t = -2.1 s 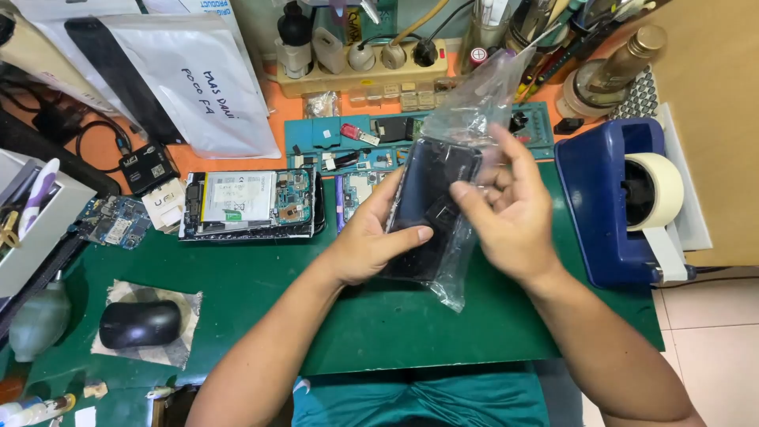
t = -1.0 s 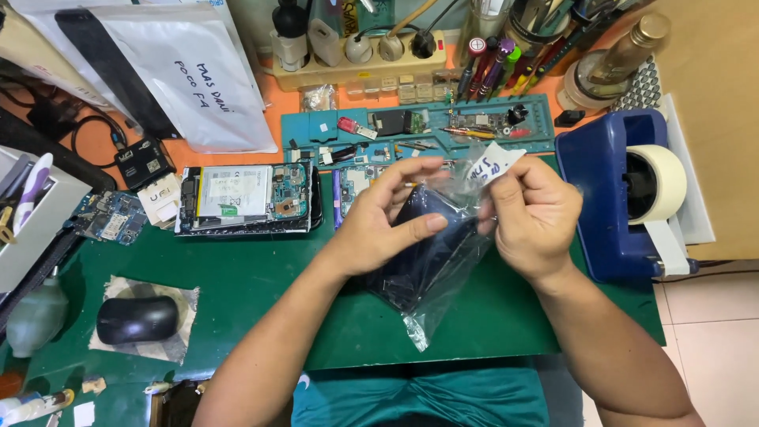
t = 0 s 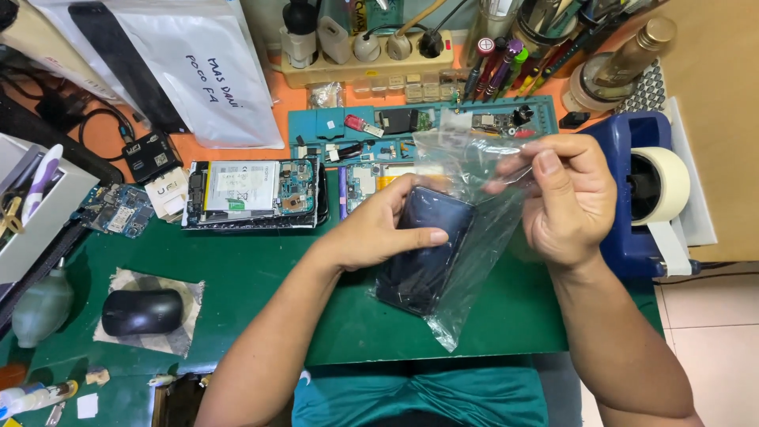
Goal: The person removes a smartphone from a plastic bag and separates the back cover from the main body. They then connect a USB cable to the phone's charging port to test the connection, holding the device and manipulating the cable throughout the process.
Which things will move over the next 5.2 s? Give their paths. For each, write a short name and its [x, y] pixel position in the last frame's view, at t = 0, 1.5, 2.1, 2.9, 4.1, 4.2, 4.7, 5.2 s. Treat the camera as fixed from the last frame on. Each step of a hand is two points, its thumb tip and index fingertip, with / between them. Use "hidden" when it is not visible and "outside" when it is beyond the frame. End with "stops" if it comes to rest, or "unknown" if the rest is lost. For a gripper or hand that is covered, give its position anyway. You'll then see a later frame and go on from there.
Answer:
clear plastic bag: [457, 225] [416, 279] [428, 300] [424, 305] [412, 317] [412, 319] [440, 298] [421, 297]
smartphone main body: [425, 251] [395, 283] [420, 293] [439, 305] [453, 306] [461, 306] [493, 285] [539, 291]
black phone back cover: [427, 247] [398, 278] [424, 287] [444, 298] [457, 300] [464, 300] [499, 280] [548, 285]
left hand: [444, 239]/[445, 188] [418, 269]/[435, 188] [419, 296]/[445, 229] [407, 310]/[431, 263] [486, 254]/[495, 248] [479, 251]/[489, 247] [441, 348]/[434, 263] [418, 340]/[412, 267]
right hand: [547, 156]/[536, 153] [464, 257]/[467, 252] [481, 272]/[491, 260] [525, 290]/[517, 282] [497, 290]/[495, 290] [507, 287]/[504, 287] [553, 272]/[546, 272] [605, 284]/[589, 262]

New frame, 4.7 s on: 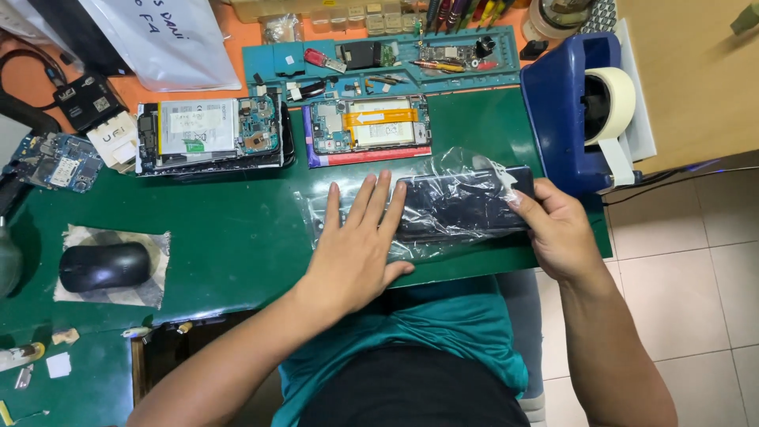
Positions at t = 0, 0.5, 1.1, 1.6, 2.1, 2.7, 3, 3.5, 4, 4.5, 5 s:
clear plastic bag: [409, 213] [390, 216] [366, 218] [323, 237] stops
smartphone main body: [460, 209] [502, 209] [559, 232] [435, 228] [367, 234] [375, 244] [376, 232] [371, 252] [358, 265] [270, 254] [223, 256]
black phone back cover: [465, 204] [510, 203] [572, 225] [443, 221] [371, 225] [380, 227] [380, 216] [385, 195] [385, 208] [394, 222] [425, 227]
left hand: [414, 268]/[403, 186] [391, 263]/[381, 192] [362, 262]/[356, 191] [398, 289]/[320, 190] [345, 251]/[328, 224] [354, 243]/[319, 208] [349, 233]/[313, 205] [365, 276]/[312, 216] [347, 304]/[295, 218] [270, 299]/[192, 236] [230, 288]/[160, 258]
right hand: [514, 190]/[508, 192] [559, 194]/[546, 177] [626, 234]/[618, 213] [495, 221]/[477, 206] [420, 249]/[446, 178] [416, 261]/[399, 221] [420, 221]/[401, 205] [425, 184]/[413, 167] [419, 194]/[409, 173] [420, 250]/[407, 189] [456, 260]/[447, 193]

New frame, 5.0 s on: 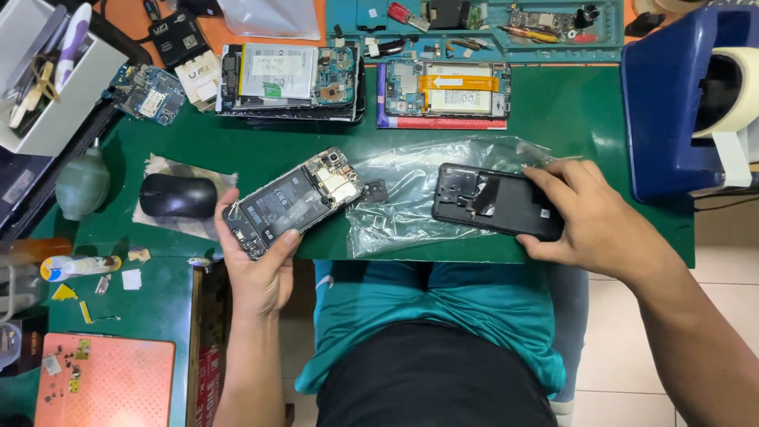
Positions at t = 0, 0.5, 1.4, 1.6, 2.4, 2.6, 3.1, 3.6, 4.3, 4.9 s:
smartphone main body: [292, 203] [281, 209] [284, 203] [289, 202] [425, 205] [432, 206] [413, 203] [427, 209] [301, 200] [296, 202]
black phone back cover: [497, 203] [555, 212] [565, 209] [531, 216] [500, 212] [500, 212] [486, 196] [439, 166] [472, 192] [488, 201]
left hand: [295, 234]/[235, 195] [293, 241]/[216, 207] [293, 248]/[233, 217] [298, 248]/[248, 217] [410, 254]/[389, 193] [417, 253]/[398, 192] [401, 254]/[372, 192] [411, 257]/[390, 195] [316, 249]/[264, 215] [311, 244]/[253, 218]
right hand: [522, 243]/[526, 171] [572, 255]/[595, 190] [573, 246]/[610, 190] [541, 258]/[575, 196] [482, 197]/[490, 178] [500, 186]/[500, 179] [506, 185]/[502, 182] [491, 197]/[494, 171] [496, 228]/[519, 168] [513, 251]/[534, 186]

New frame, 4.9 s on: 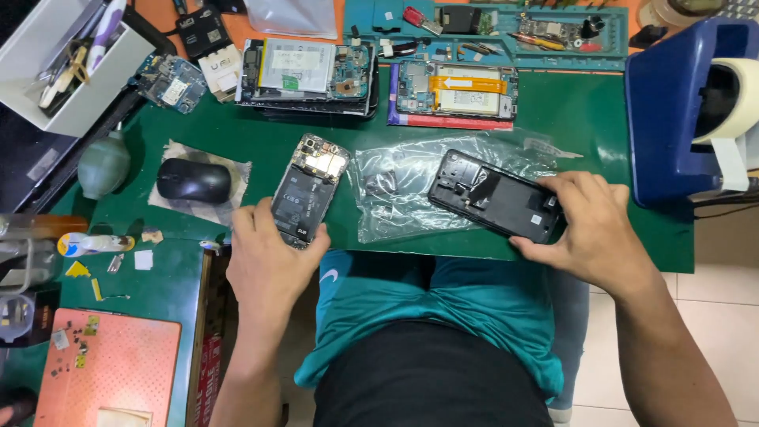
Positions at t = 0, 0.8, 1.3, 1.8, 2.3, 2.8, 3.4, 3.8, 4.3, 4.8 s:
clear plastic bag: [421, 190] [474, 185] [478, 194] [472, 192] [461, 188] [480, 179] stops
smartphone main body: [308, 191] [301, 192] [301, 192] [301, 192] [301, 192] [301, 192] [308, 195] [357, 183] [480, 42] [454, 47]
black phone back cover: [495, 197] [625, 227] [647, 232] [651, 248] [562, 227] [468, 172] [461, 179] [464, 170] stops
left hand: [322, 230]/[268, 202] [500, 205]/[495, 159] [505, 211]/[507, 201] [512, 213]/[524, 190] [419, 240]/[408, 186] [394, 219]/[373, 166] [323, 224]/[280, 182] [364, 203]/[358, 169] [503, 31]/outside [476, 52]/[490, 19]
right hand: [517, 246]/[540, 183] [628, 277]/[687, 227] [646, 282]/[711, 231] [656, 305]/[722, 246] [583, 280]/[628, 211] [491, 205]/[500, 143] [509, 202]/[519, 169] [542, 195]/[541, 163] [540, 117]/[550, 74] [512, 117]/[527, 81]

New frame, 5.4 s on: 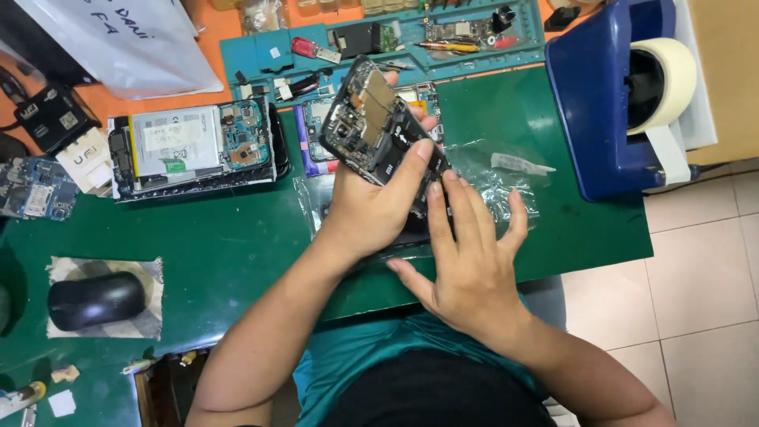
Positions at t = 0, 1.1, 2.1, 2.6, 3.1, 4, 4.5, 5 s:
smartphone main body: [385, 140] [371, 143] [413, 185] [415, 184] [413, 184] [401, 201] [405, 201] [414, 194]
left hand: [423, 146]/[394, 81] [400, 141]/[389, 72] [418, 220]/[447, 107] [428, 215]/[451, 106] [418, 226]/[449, 110] [395, 223]/[452, 108] [422, 225]/[454, 121] [423, 219]/[458, 122]
right hand: [388, 257]/[433, 189] [458, 233]/[465, 220] [412, 273]/[412, 184] [410, 272]/[411, 184] [420, 258]/[431, 173] [430, 274]/[451, 184] [418, 264]/[423, 202] [405, 275]/[411, 195]

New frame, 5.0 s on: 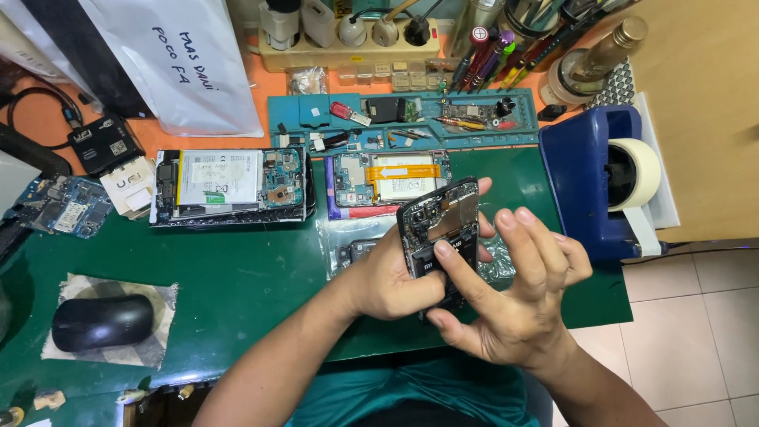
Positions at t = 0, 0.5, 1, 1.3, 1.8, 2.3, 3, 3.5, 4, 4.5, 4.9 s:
smartphone main body: [441, 246] [439, 241] [433, 221] [413, 206] [409, 201] [410, 203] [421, 217] [426, 229] stops
braided USB cable with blue light: hidden hidden hidden [746, 237] [722, 286] [652, 327] [685, 383] [645, 318] [641, 314] [647, 317] [652, 325]
left hand: [450, 268]/[486, 192] [452, 266]/[478, 185] [441, 227]/[455, 172] [417, 199]/[438, 148] [415, 218]/[415, 138] [406, 214]/[420, 144] [422, 230]/[430, 149] [443, 255]/[416, 153] [450, 258]/[420, 158] [456, 256]/[427, 161] [454, 259]/[429, 163]
right hand: [433, 315]/[441, 246] [435, 295]/[438, 239] [512, 327]/[521, 290] [715, 281]/[733, 274] [664, 299]/[664, 298] [588, 339]/[575, 325] [558, 358]/[560, 341] [541, 291]/[559, 282] [539, 283]/[556, 272] [535, 277]/[551, 268] [538, 286]/[552, 277]

